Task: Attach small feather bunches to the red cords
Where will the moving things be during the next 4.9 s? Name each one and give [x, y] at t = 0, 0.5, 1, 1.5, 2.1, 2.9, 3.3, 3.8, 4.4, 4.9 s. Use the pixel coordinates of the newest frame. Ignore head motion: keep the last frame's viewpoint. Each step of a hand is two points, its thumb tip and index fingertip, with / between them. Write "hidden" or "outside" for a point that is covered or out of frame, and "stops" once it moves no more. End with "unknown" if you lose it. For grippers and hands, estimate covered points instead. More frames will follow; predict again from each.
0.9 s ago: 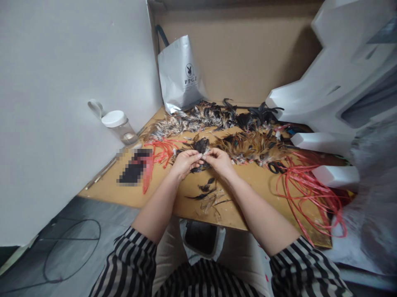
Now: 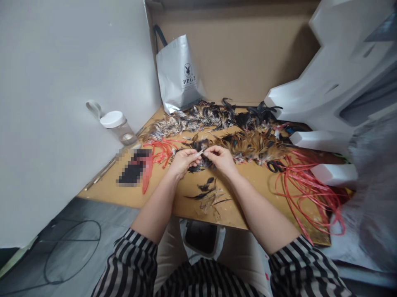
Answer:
small bunch of dark feathers: [199, 148] [190, 142] [191, 142] [198, 146] [198, 147] [200, 149] [198, 146] [199, 149] [161, 142] [163, 141]
left hand: [200, 154]/[199, 155] [192, 148]/[191, 149] [193, 149]/[192, 149] [200, 155]/[201, 154] [202, 156]/[202, 156] [204, 159]/[204, 158] [200, 154]/[200, 154] [201, 156]/[200, 156] [166, 145]/[166, 145] [168, 147]/[168, 147]
right hand: [205, 153]/[206, 154] [209, 152]/[202, 147] [209, 148]/[210, 150] [205, 152]/[207, 152] [204, 151]/[206, 153] [204, 155]/[206, 158] [203, 154]/[203, 149] [203, 158]/[200, 156] [182, 181]/[185, 178] [186, 163]/[188, 165]

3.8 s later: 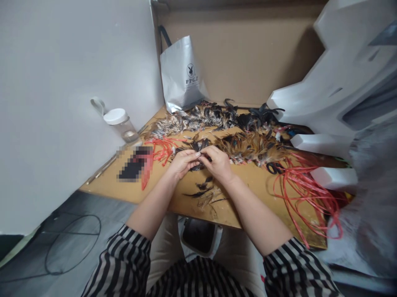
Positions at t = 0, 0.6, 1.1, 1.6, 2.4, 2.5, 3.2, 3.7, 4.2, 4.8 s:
small bunch of dark feathers: [198, 148] [161, 140] [163, 139] [185, 147] [186, 146] [186, 146] [187, 147] [174, 141] stops
left hand: [200, 155]/[199, 155] [166, 143]/[166, 143] [168, 145]/[168, 144] [186, 154]/[189, 155] [189, 155]/[189, 155] [189, 155]/[188, 155] [191, 157]/[192, 158] [177, 147]/[179, 148] stops
right hand: [201, 157]/[199, 154] [180, 178]/[183, 176] [185, 161]/[187, 163] [192, 151]/[194, 152] [189, 152]/[191, 153] [188, 153]/[191, 154] [189, 153]/[191, 155] [187, 168]/[182, 167] [190, 156]/[189, 155] [195, 156]/[191, 156]

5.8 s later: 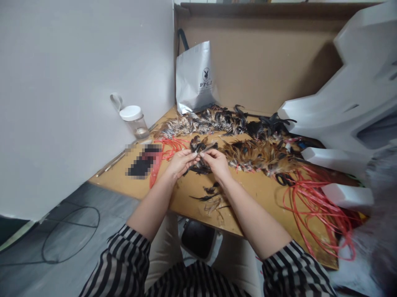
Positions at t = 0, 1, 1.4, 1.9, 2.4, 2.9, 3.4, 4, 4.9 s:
small bunch of dark feathers: [197, 146] [201, 149] [185, 138] [182, 139] [183, 140] [186, 140] [194, 145] [195, 146] [199, 148]
left hand: [197, 155]/[198, 154] [202, 160]/[203, 161] [190, 148]/[191, 148] [188, 147]/[188, 147] [188, 148]/[189, 146] [191, 150]/[192, 149] [195, 154]/[196, 154] [196, 155]/[198, 155] [198, 156]/[199, 158]
right hand: [201, 154]/[202, 156] [202, 155]/[203, 156] [204, 156]/[203, 156] [195, 164]/[193, 165] [202, 154]/[201, 155] [195, 160]/[196, 160] [205, 154]/[205, 149] [204, 152]/[206, 157] [202, 153]/[202, 156]

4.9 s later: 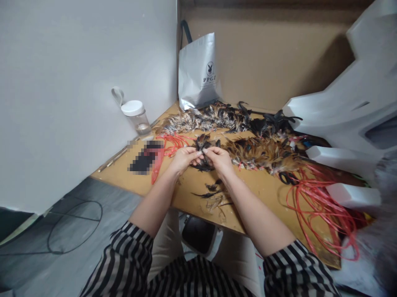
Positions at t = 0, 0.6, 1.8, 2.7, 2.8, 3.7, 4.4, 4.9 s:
small bunch of dark feathers: [202, 144] [179, 133] [196, 140] [198, 142] [199, 143] [196, 143] [204, 144] [200, 144]
left hand: [201, 153]/[202, 155] [183, 140]/[184, 142] [198, 150]/[197, 151] [200, 151]/[200, 151] [201, 152]/[201, 152] [199, 150]/[199, 151] [203, 155]/[203, 155] [202, 153]/[202, 153]
right hand: [205, 149]/[205, 153] [186, 168]/[186, 168] [211, 151]/[207, 151] [209, 149]/[213, 152] [208, 149]/[210, 152] [208, 149]/[209, 153] [205, 151]/[208, 155] [208, 149]/[206, 151]

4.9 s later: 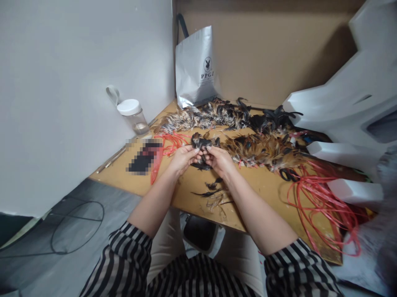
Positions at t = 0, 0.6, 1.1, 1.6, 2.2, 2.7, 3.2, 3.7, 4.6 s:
small bunch of dark feathers: [198, 143] [201, 143] [200, 143] [202, 143] [205, 141] [204, 142] [202, 144] [189, 138] [187, 140]
left hand: [201, 151]/[201, 152] [201, 152]/[202, 152] [202, 151]/[201, 151] [204, 154]/[203, 155] [205, 155]/[206, 157] [205, 154]/[205, 157] [205, 151]/[206, 150] [194, 145]/[195, 143] [191, 147]/[192, 147]
right hand: [207, 148]/[205, 150] [204, 149]/[204, 152] [205, 149]/[207, 153] [206, 149]/[207, 153] [207, 150]/[207, 154] [206, 151]/[206, 150] [208, 153]/[207, 151] [215, 152]/[213, 153] [210, 157]/[212, 162]

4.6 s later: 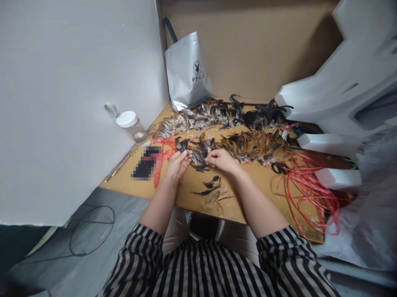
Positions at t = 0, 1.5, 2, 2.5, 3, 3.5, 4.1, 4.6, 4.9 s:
small bunch of dark feathers: [183, 146] [196, 150] [195, 150] [189, 148] [188, 147] [193, 149] [195, 150] [194, 149] [190, 148]
left hand: [187, 152]/[188, 152] [201, 161]/[202, 162] [200, 160]/[201, 162] [194, 155]/[196, 157] [192, 154]/[193, 155] [196, 157]/[197, 158] [197, 157]/[198, 159] [196, 157]/[196, 159] [194, 155]/[197, 155]
right hand: [205, 159]/[208, 163] [202, 154]/[207, 157] [205, 150]/[207, 154] [208, 167]/[208, 168] [206, 168]/[206, 170] [203, 155]/[206, 156] [201, 156]/[201, 156] [203, 159]/[201, 162] [203, 153]/[204, 154]

